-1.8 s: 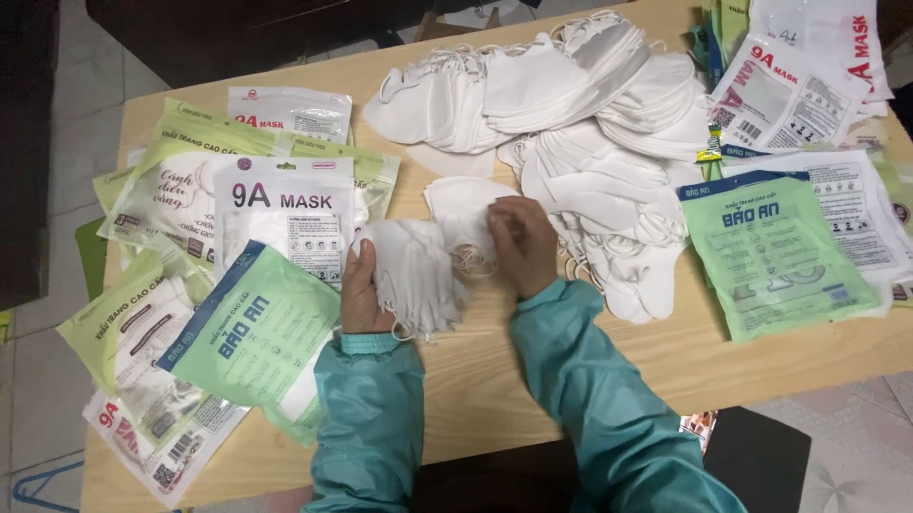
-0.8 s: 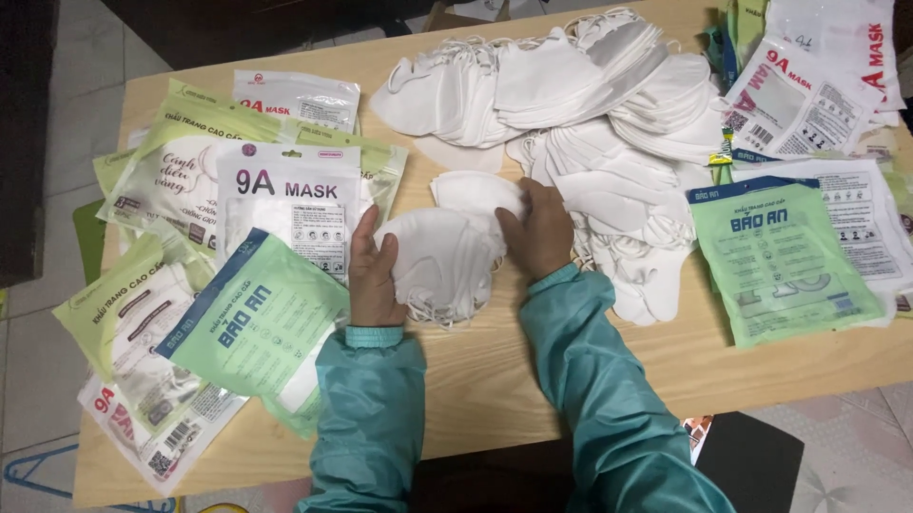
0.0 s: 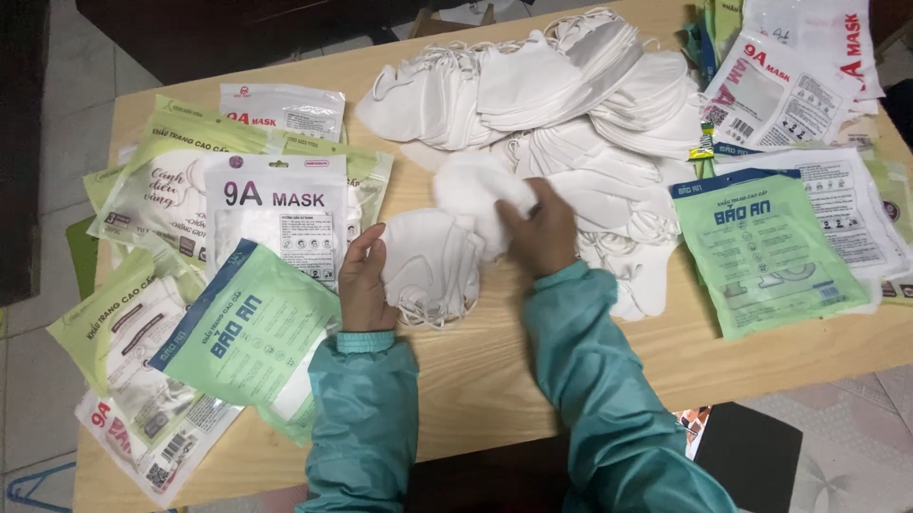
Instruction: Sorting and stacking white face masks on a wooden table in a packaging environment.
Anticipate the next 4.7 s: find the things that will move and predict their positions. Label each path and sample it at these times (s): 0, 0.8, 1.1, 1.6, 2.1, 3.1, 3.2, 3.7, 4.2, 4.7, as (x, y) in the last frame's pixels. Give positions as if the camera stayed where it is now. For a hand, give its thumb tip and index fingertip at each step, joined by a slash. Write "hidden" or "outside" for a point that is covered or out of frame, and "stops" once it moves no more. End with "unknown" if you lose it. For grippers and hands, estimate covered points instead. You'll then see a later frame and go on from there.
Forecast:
stack of white face masks: (429, 264) (455, 248) (451, 249) (457, 251) (453, 255) (455, 256) (455, 254) (449, 256) (455, 252) (460, 254)
small bunch of white face masks: (478, 197) (553, 189) (530, 188) (547, 190) (535, 192) hidden hidden hidden hidden hidden
white folded face mask: hidden hidden hidden hidden (556, 170) (526, 200) (525, 198) (453, 248) (455, 247) (460, 247)
left hand: (377, 242)/(375, 228) (426, 236)/(411, 208) (417, 237)/(392, 208) (412, 237)/(417, 224) (419, 237)/(405, 217) (420, 237)/(411, 224) (422, 237)/(414, 228) (399, 239)/(391, 210) (419, 243)/(401, 210) (414, 239)/(420, 227)
right hand: (503, 206)/(517, 186) (601, 171)/(602, 169) (584, 176)/(586, 170) (575, 182)/(601, 155) (575, 182)/(580, 180) (555, 207)/(572, 189) (558, 196)/(565, 192) (491, 223)/(485, 213) (537, 190)/(545, 181) (585, 180)/(588, 181)

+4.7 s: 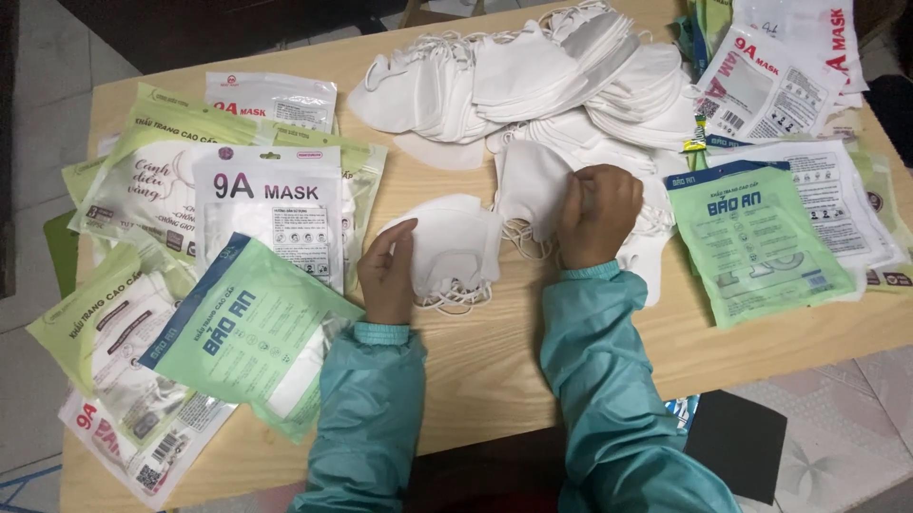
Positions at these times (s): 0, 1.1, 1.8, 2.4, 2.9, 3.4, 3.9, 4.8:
white folded face mask: (535, 185) (448, 245) hidden hidden hidden hidden hidden hidden
white folded face mask: hidden (534, 186) (446, 247) (450, 246) hidden hidden hidden hidden
white folded face mask: hidden hidden hidden (535, 187) (456, 241) (445, 241) (419, 232) hidden
white folded face mask: hidden hidden hidden hidden hidden hidden (543, 192) (464, 245)
left hand: (405, 234)/(412, 223) (409, 235)/(394, 209) (391, 240)/(410, 242) (412, 238)/(405, 216) (390, 234)/(412, 229) (408, 233)/(404, 217) (383, 238)/(387, 230) (405, 238)/(371, 206)
right hand: (577, 175)/(580, 176) (562, 203)/(581, 183) (480, 226)/(485, 221) (562, 206)/(578, 189) (499, 218)/(504, 209) (537, 190)/(551, 176) (589, 179)/(593, 177) (509, 213)/(516, 195)

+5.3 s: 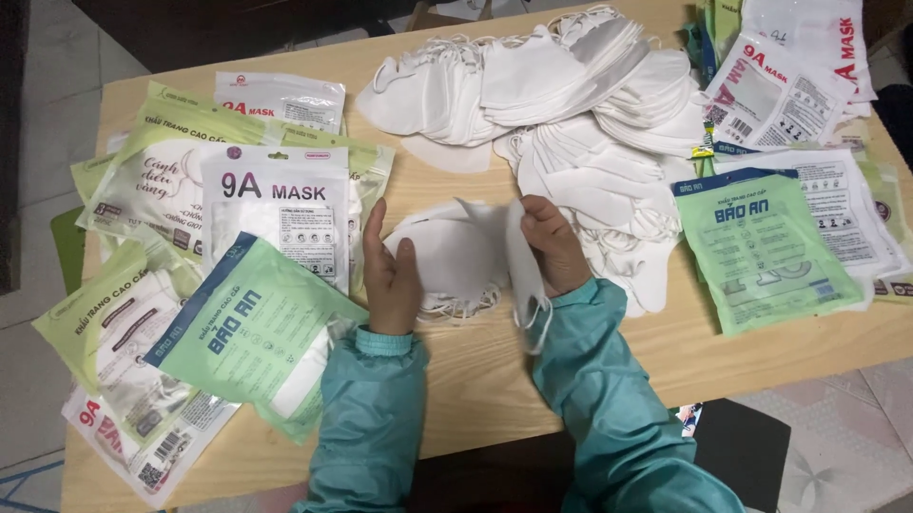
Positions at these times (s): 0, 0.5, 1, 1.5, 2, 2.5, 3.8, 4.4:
stack of white face masks: (448, 258) (447, 263) (451, 263) (462, 261) (444, 262) (446, 261) (404, 251) (399, 239)
white folded face mask: (522, 264) (474, 259) (454, 257) (469, 249) (511, 222) (449, 253) hidden hidden
left hand: (404, 243)/(376, 204) (405, 237)/(429, 227) (412, 235)/(427, 232) (399, 233)/(423, 232) (411, 243)/(389, 209) (415, 242)/(390, 208) (375, 241)/(371, 222) (360, 236)/(356, 220)
right hand: (523, 219)/(521, 208) (500, 228)/(501, 210) (486, 225)/(491, 210) (516, 211)/(521, 200) (557, 193)/(557, 183) (492, 219)/(494, 206) (492, 211)/(513, 178) (544, 183)/(549, 179)

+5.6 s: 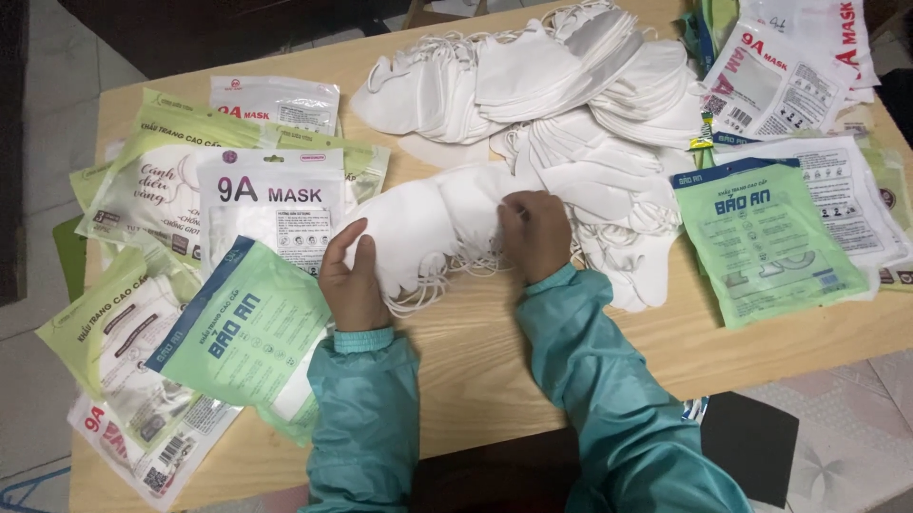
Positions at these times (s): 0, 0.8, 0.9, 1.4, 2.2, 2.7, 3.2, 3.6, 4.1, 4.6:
stack of white face masks: (404, 242) (404, 241) (397, 237) (399, 237) (425, 260) (397, 239) (404, 244) (400, 248) (411, 239) (403, 236)
left hand: (364, 238)/(356, 224) (354, 238)/(350, 231) (344, 235)/(342, 231) (348, 236)/(343, 223) (411, 240)/(405, 225) (352, 237)/(344, 228) (370, 238)/(354, 216) (382, 240)/(383, 223) (355, 235)/(357, 233) (364, 232)/(349, 232)
right hand: (503, 206)/(504, 202) (470, 228)/(476, 213) (477, 230)/(487, 205) (499, 221)/(500, 213) (455, 251)/(448, 247) (485, 222)/(489, 195) (503, 218)/(497, 213) (500, 210)/(497, 205) (473, 227)/(472, 212) (493, 217)/(491, 205)

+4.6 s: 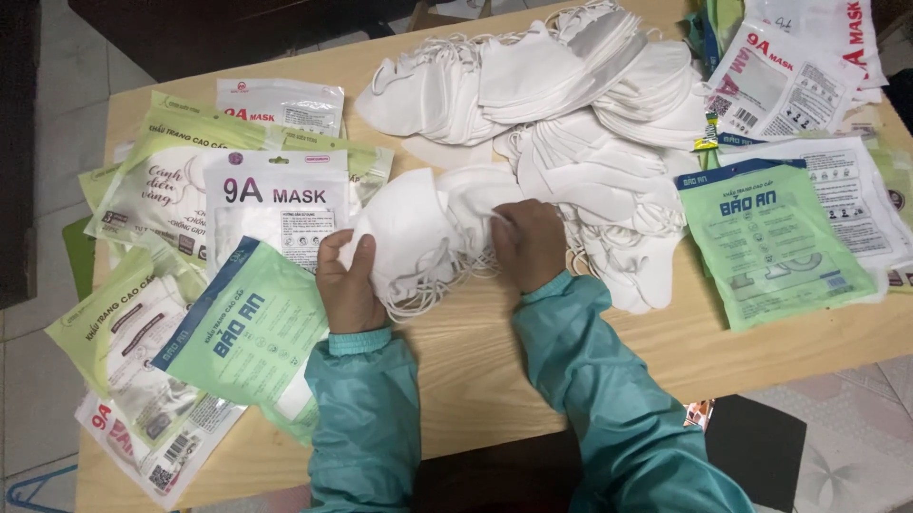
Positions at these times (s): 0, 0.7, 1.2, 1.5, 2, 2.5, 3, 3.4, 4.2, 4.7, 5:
stack of white face masks: (405, 239) (424, 256) (398, 232) (405, 234) (408, 235) (411, 252) (420, 246) (437, 271) (391, 244) (432, 248) (431, 242)
white folded face mask: hidden hidden hidden hidden hidden hidden (515, 194) (445, 264) hidden hidden hidden
left hand: (366, 236)/(351, 236) (411, 246)/(404, 239) (350, 237)/(340, 230) (359, 236)/(355, 223) (362, 238)/(356, 223) (370, 243)/(369, 230) (373, 242)/(370, 228) (388, 238)/(399, 235) (347, 241)/(346, 233) (406, 245)/(389, 222) (423, 246)/(370, 207)
right hand: (496, 221)/(494, 209) (436, 273)/(432, 255) (484, 240)/(488, 214) (494, 227)/(492, 220) (492, 231)/(489, 222) (486, 218)/(493, 173) (548, 185)/(553, 176) (477, 236)/(480, 223) (484, 221)/(486, 213) (541, 188)/(545, 178) (494, 208)/(521, 171)

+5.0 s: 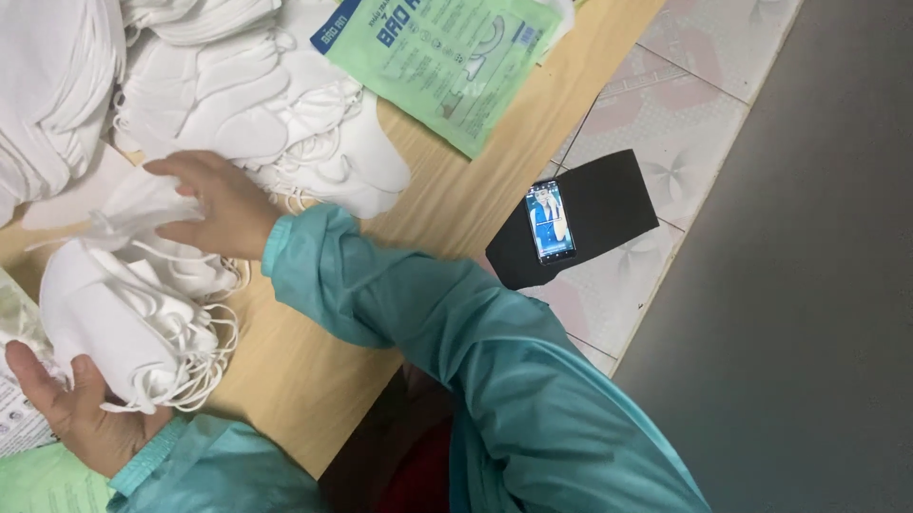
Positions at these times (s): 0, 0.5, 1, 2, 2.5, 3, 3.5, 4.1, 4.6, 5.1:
stack of white face masks: (126, 325) (139, 325) (168, 329) (182, 347) (183, 355) (170, 359) (180, 343) (200, 383) (250, 451) (249, 432)
white folded face mask: hidden hidden hidden hidden hidden (240, 265) (244, 209) (199, 377) hidden hidden
left hand: (87, 358)/(12, 352) (93, 356)/(74, 347) (124, 359)/(115, 349) (132, 371)/(130, 356) (130, 373)/(132, 356) (127, 372)/(138, 354) (115, 370)/(107, 356) (147, 416)/(124, 405) (198, 431)/(222, 403) (262, 448)/(174, 396)
right hand: (159, 232)/(144, 169) (175, 229)/(159, 174) (197, 252)/(163, 182) (204, 269)/(184, 257) (208, 300)/(191, 274) (244, 239)/(233, 187) (285, 173)/(277, 150) (235, 317)/(200, 290) (265, 400)/(248, 386) (287, 415)/(232, 352)

